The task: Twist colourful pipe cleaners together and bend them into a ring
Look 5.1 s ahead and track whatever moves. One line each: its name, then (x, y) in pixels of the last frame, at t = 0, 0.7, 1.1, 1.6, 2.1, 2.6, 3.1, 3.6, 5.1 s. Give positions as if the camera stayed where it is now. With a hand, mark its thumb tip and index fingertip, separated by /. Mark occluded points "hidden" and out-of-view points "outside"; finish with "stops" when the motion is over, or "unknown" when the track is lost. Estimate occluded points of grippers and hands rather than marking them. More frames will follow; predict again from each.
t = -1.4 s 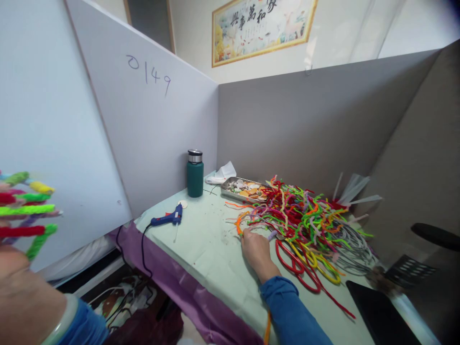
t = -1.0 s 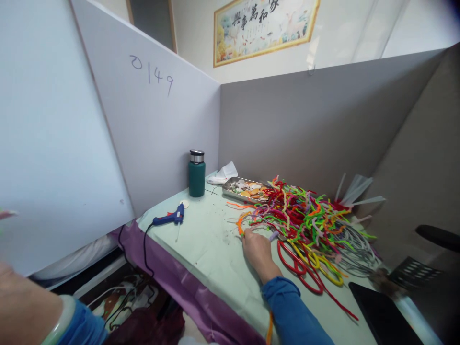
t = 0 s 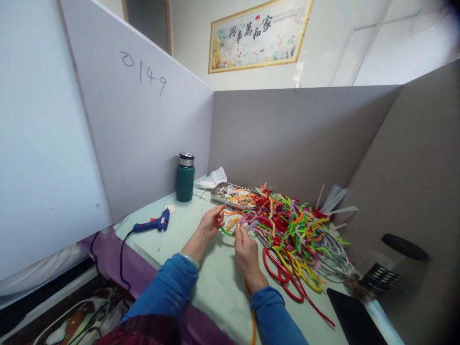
twisted orange, green, lilac and white pipe cleaners: (233, 224) (239, 225) (239, 225) (241, 223) (237, 221) (238, 222) (239, 223) (235, 222) (244, 237)
left hand: (226, 206)/(226, 209) (234, 216)/(233, 220) (236, 218)/(236, 220) (236, 219)/(237, 220) (234, 217)/(236, 216) (237, 220)/(238, 219) (236, 218)/(235, 223) (227, 212)/(226, 215) (239, 241)/(241, 243)
right hand: (237, 231)/(233, 237) (239, 226)/(237, 233) (242, 225)/(240, 231) (264, 217)/(264, 213) (244, 221)/(242, 223) (244, 224)/(242, 228) (242, 226)/(240, 229) (239, 227)/(237, 225) (248, 213)/(244, 213)

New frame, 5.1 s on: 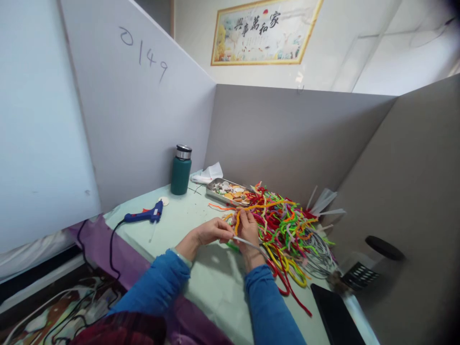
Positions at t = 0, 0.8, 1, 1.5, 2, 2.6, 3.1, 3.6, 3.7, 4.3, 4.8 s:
twisted orange, green, lilac and white pipe cleaners: (236, 233) (226, 221) (229, 216) (232, 223) stops
left hand: (232, 236)/(234, 238) (224, 209)/(222, 208) (227, 212)/(224, 215) (232, 224)/(229, 227) (235, 229)/(235, 234) (235, 228)/(234, 230) (233, 230)/(231, 230) (234, 229)/(231, 229) (234, 229)/(231, 229) (234, 230)/(229, 229) (235, 228)/(234, 232)
right hand: (242, 210)/(238, 210) (231, 222)/(225, 226) (245, 212)/(240, 214) (235, 216)/(234, 219) stops

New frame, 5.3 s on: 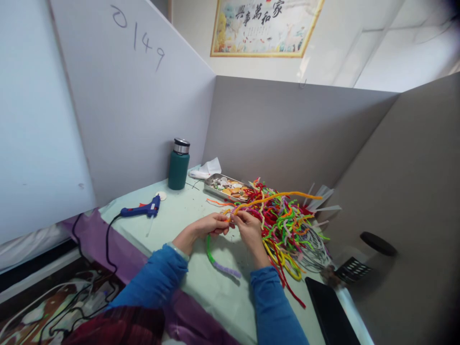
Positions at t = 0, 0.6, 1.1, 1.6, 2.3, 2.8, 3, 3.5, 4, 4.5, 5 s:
twisted orange, green, lilac and white pipe cleaners: (231, 218) (230, 218) (229, 218) (229, 218) (225, 219) (221, 229) (224, 225) (221, 227) (223, 228) (227, 224) (229, 220)
left hand: (232, 224)/(232, 228) (231, 223)/(232, 229) (228, 224)/(227, 230) (229, 223)/(229, 229) (227, 223)/(221, 227) (229, 217)/(225, 221) (229, 214)/(227, 221) (228, 211)/(224, 217) (229, 210)/(224, 215) (227, 208)/(221, 214) (227, 213)/(225, 218)
right hand: (233, 215)/(232, 218) (233, 216)/(230, 218) (232, 216)/(229, 217) (231, 216)/(229, 218) (227, 220)/(224, 222) (229, 222)/(224, 217) (244, 212)/(241, 209) (222, 224)/(223, 231) (223, 224)/(224, 229) (228, 218)/(230, 227) (236, 217)/(239, 226)

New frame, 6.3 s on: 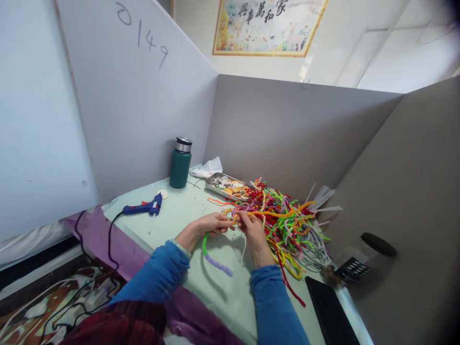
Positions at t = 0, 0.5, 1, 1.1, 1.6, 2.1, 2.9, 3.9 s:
left hand: (234, 222)/(230, 230) (234, 225)/(228, 227) (232, 219)/(225, 223) (232, 217)/(224, 222) (230, 210)/(226, 216) (228, 208)/(224, 215) (232, 218)/(229, 221) (234, 223)/(229, 226)
right hand: (241, 212)/(237, 212) (240, 211)/(238, 220) (230, 220)/(228, 222) (230, 222)/(227, 224) (237, 223)/(236, 205) (227, 225)/(225, 214) (242, 214)/(241, 218) (240, 215)/(238, 216)

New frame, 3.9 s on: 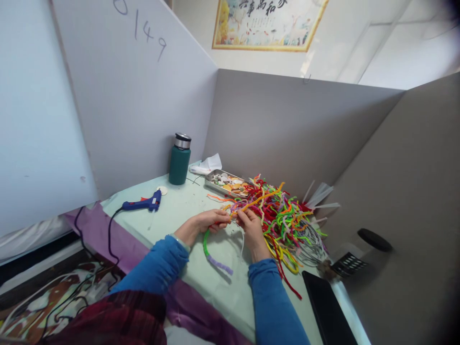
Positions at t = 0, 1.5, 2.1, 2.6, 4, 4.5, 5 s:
twisted orange, green, lilac and white pipe cleaners: (234, 216) (229, 219) (226, 219) (224, 216) (234, 221) (234, 219) (231, 217)
left hand: (233, 219)/(228, 222) (229, 208)/(226, 213) (226, 207)/(225, 211) (223, 199)/(219, 205) (234, 233)/(230, 236) (234, 226)/(229, 228) (232, 217)/(226, 220)
right hand: (239, 211)/(237, 212) (227, 222)/(226, 216) (235, 225)/(232, 206) (243, 216)/(236, 202) (237, 211)/(238, 219) (242, 210)/(242, 213) (237, 215)/(234, 215)

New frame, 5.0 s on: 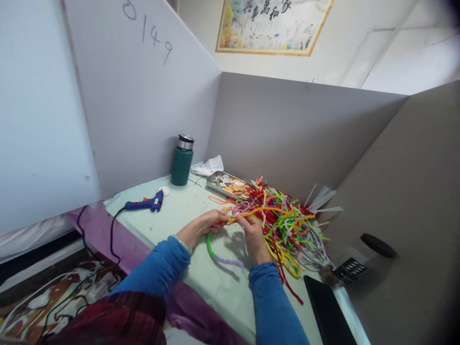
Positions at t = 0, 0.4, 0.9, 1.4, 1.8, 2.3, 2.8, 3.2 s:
left hand: (234, 219)/(228, 222) (233, 215)/(227, 219) (232, 214)/(229, 215) (228, 207)/(227, 211) (227, 204)/(226, 208) (234, 219)/(238, 221) (235, 222)/(234, 224) (234, 221)/(231, 224)
right hand: (238, 217)/(236, 217) (236, 223)/(232, 217) (237, 228)/(236, 207) (235, 221)/(230, 215) (242, 216)/(235, 210) (250, 210)/(246, 210) (250, 210)/(243, 208) (250, 211)/(245, 211)

